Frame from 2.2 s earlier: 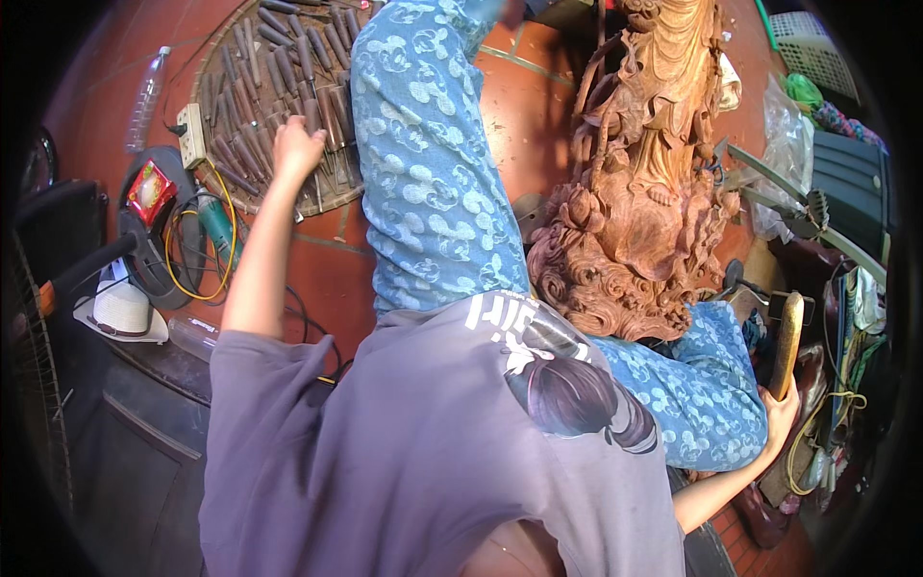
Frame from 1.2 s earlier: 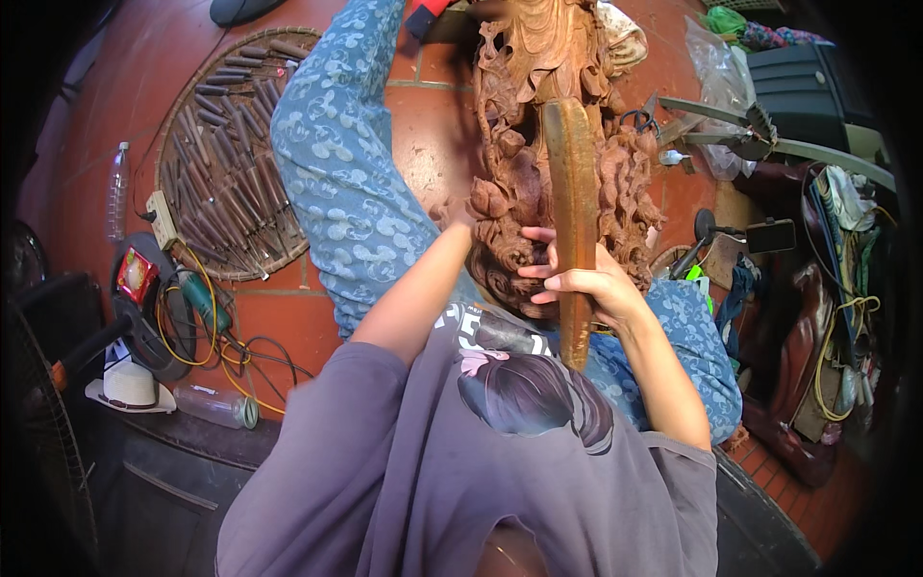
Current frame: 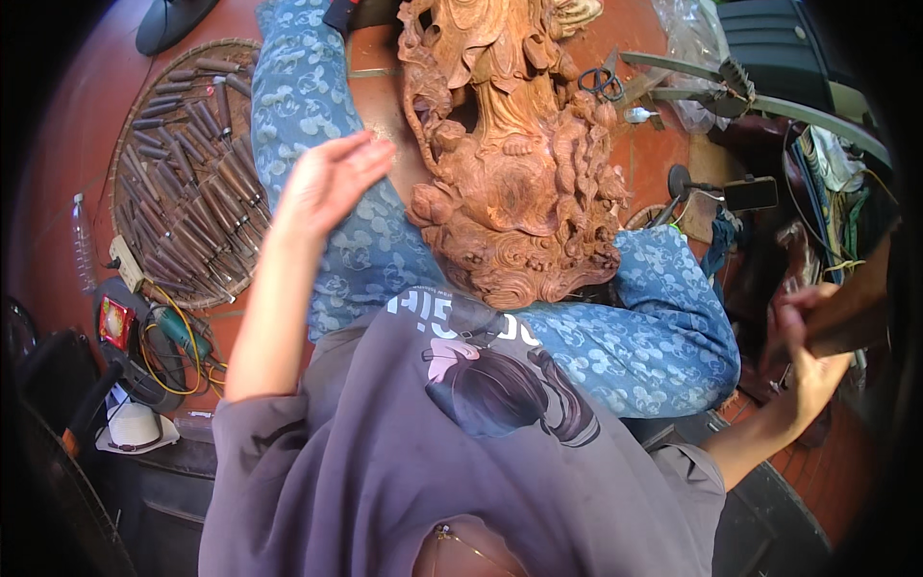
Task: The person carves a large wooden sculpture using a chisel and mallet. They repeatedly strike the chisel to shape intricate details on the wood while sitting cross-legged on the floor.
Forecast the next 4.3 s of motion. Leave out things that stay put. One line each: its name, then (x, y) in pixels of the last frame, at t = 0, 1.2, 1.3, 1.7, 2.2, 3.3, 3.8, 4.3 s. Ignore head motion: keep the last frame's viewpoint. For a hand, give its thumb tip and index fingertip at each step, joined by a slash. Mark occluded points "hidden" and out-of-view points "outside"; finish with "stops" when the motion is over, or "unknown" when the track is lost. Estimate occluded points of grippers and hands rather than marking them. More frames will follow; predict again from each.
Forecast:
long wooden mallet: (854, 314) (724, 387) (737, 429) (704, 371) (713, 325) (692, 316) stops
wood-handled chisel: hidden (248, 157) (461, 239) (546, 258) (543, 250) (537, 247) stops
left hand: (357, 133)/(372, 133) (257, 161)/(251, 136) (442, 260)/(456, 220) (604, 363)/(558, 327) (597, 353)/(554, 311) (571, 337)/(534, 306) (565, 328)/(527, 301) (563, 328)/(528, 300)
right hand: (790, 312)/(810, 292) (758, 318)/(775, 318) (759, 325)/(778, 336) (707, 297)/(730, 312) (717, 256)/(736, 257) (693, 254)/(711, 256) stops

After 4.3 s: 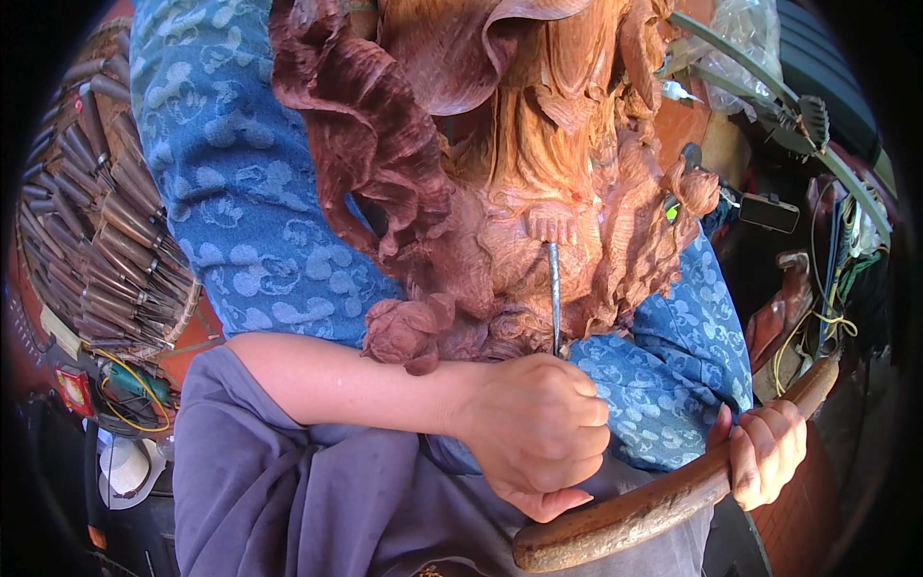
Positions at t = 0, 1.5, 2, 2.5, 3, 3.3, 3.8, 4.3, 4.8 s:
long wooden mallet: (692, 488) (686, 476) (690, 475) (720, 494) (695, 481) (693, 483) (699, 502) stops
wood-handled chisel: (557, 349) (554, 331) (559, 330) (594, 374) (554, 350) (558, 348) (564, 339) (555, 330) (556, 328)
left hand: (575, 493)/(541, 452) (569, 472)/(545, 442) (575, 484)/(550, 454) (615, 517)/(612, 482) (572, 494)/(540, 455) (575, 488)/(541, 451) (592, 480)/(562, 459) (575, 473)/(540, 449) (579, 467)/(543, 445)
right hand: (723, 405)/(738, 433) (738, 401)/(745, 434) (739, 388)/(748, 419) (743, 412)/(761, 444) (730, 393)/(747, 422) (730, 392)/(747, 421) (745, 411)/(755, 445) (748, 410)/(746, 448) (747, 405)/(744, 446)

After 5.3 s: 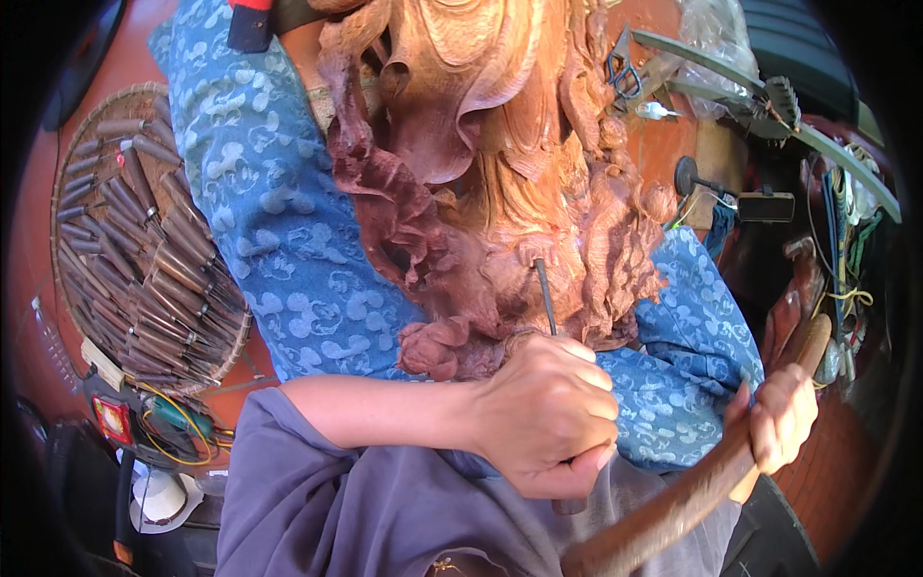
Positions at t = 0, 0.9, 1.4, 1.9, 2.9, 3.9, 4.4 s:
long wooden mallet: (712, 476) (772, 470) (787, 457) (757, 454) (723, 482) (745, 472) (745, 466)
wood-handled chisel: (554, 332) (562, 327) (558, 311) (557, 323) (560, 362) (558, 335) (559, 354)
left hand: (589, 450)/(570, 438) (638, 457)/(589, 450) (651, 437)/(589, 436) (614, 457)/(589, 449) (590, 472)/(571, 457) (594, 461)/(576, 451) (606, 482)/(571, 467)
right hand: (745, 379)/(758, 407) (779, 359)/(799, 391) (790, 350)/(803, 376) (784, 344)/(800, 369) (755, 385)/(765, 418) (764, 373)/(774, 400) (755, 360)/(778, 385)

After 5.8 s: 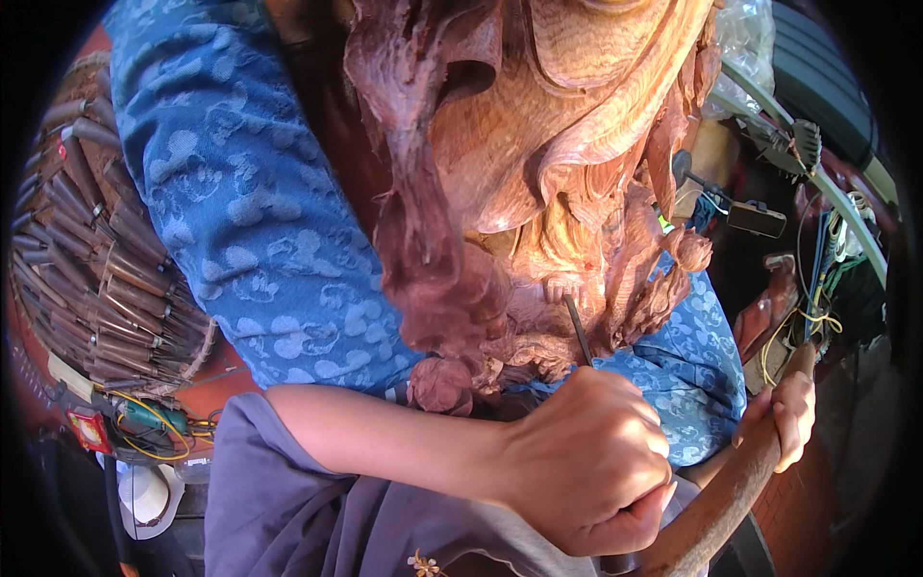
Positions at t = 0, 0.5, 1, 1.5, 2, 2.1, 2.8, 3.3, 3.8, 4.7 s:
long wooden mallet: (741, 479) (741, 479) (679, 494) (664, 482) (664, 479) (664, 480) (663, 486) (677, 497) (670, 492) (673, 513)
wood-handled chisel: (588, 362) (596, 374) (563, 389) (556, 377) (555, 369) (554, 370) (558, 382) (583, 394) (570, 378) (571, 368)
left hand: (646, 499)/(601, 492) (626, 517)/(591, 501) (546, 506)/(537, 480) (538, 491)/(531, 467) (537, 485)/(532, 460) (537, 485)/(532, 460) (550, 497)/(532, 467) (583, 532)/(551, 488) (555, 505)/(534, 474) (550, 495)/(536, 473)
right hand: (765, 406)/(776, 434) (766, 387)/(776, 416) (733, 406)/(738, 433) (718, 401)/(729, 428) (716, 399)/(727, 421) (715, 399)/(727, 421) (715, 405)/(729, 428) (714, 415)/(730, 441) (715, 404)/(732, 426) (687, 447)/(722, 469)

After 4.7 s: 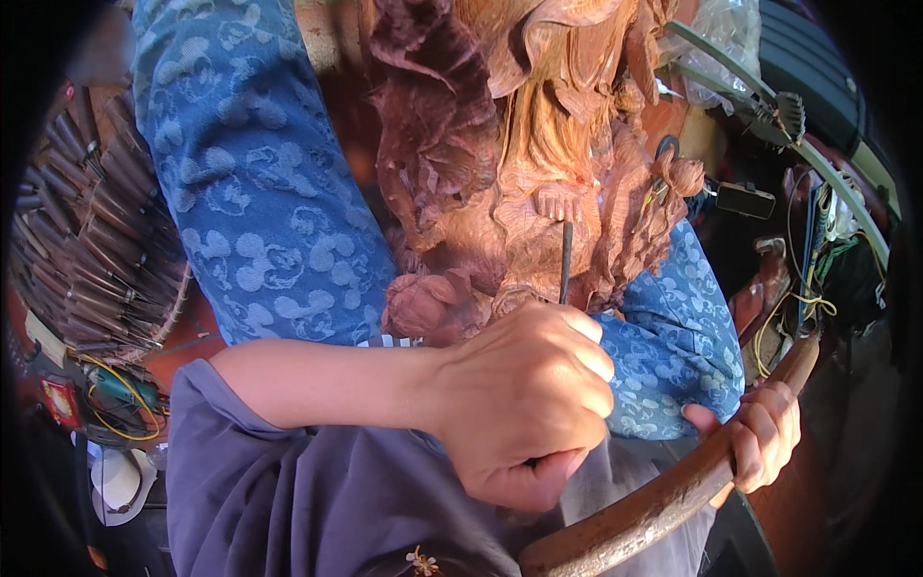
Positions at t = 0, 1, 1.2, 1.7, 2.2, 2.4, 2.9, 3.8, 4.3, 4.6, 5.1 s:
long wooden mallet: (689, 480) (655, 462) (670, 452) (698, 454) (694, 446) (692, 445) (704, 455) (706, 448) (700, 447) (695, 446) (704, 467)
wood-handled chisel: (562, 300) (560, 299) (560, 298) (569, 323) (566, 318) (565, 318) (576, 310) (570, 336) (564, 331) (560, 314) (567, 303)
left hand: (549, 458)/(530, 429) (545, 439)/(534, 414) (557, 435)/(537, 412) (595, 477)/(554, 438) (591, 466)/(552, 432) (590, 461)/(554, 428) (612, 451)/(576, 428) (590, 471)/(558, 446) (571, 490)/(540, 446) (565, 469)/(536, 431) (575, 458)/(548, 428)
right hand: (696, 405)/(740, 423) (719, 378)/(726, 409) (720, 361)/(734, 392) (714, 346)/(745, 373) (708, 343)/(738, 366) (707, 345)/(735, 369) (732, 359)/(751, 387) (727, 352)/(747, 382) (719, 349)/(744, 377) (716, 346)/(742, 374) (733, 367)/(749, 399)

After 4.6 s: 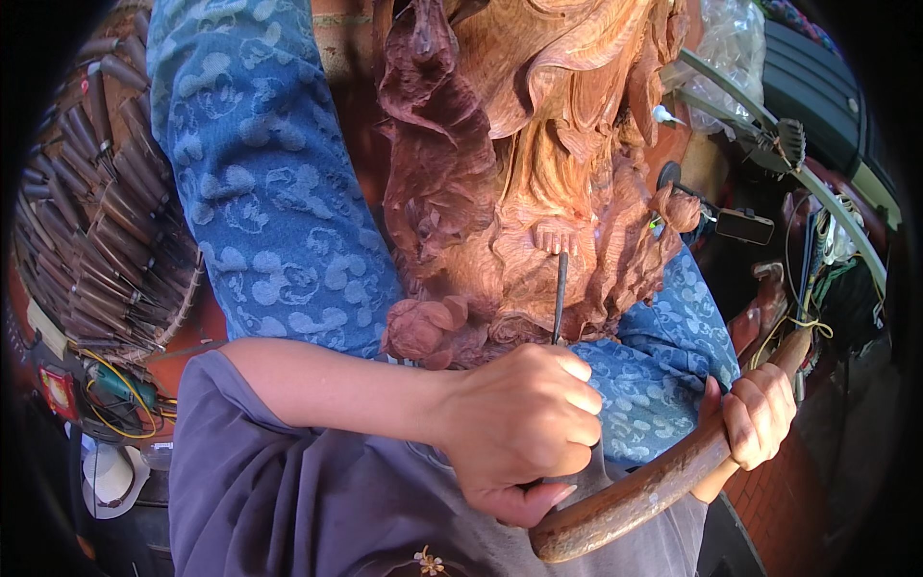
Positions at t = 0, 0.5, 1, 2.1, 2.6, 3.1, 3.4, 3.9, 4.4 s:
long wooden mallet: (682, 469) (690, 489) (694, 481) (662, 468) (655, 488) (621, 501) (625, 513) (635, 518) (627, 521)
wood-handled chisel: (557, 340) (564, 331) (564, 340) (544, 342) (552, 333) (549, 324) (547, 320) (557, 350) (550, 329)
left hand: (555, 486)/(528, 449) (565, 476)/(540, 447) (567, 482)/(543, 456) (536, 484)/(514, 441) (550, 471)/(526, 449) (520, 455)/(512, 431) (523, 453)/(517, 428) (535, 482)/(521, 466) (532, 468)/(517, 443)
right hand: (706, 374)/(730, 401) (722, 395)/(736, 426) (722, 387)/(736, 423) (700, 376)/(721, 405) (673, 418)/(721, 429) (690, 438)/(696, 470) (686, 439)/(692, 469) (680, 432)/(693, 462) (669, 439)/(689, 465)

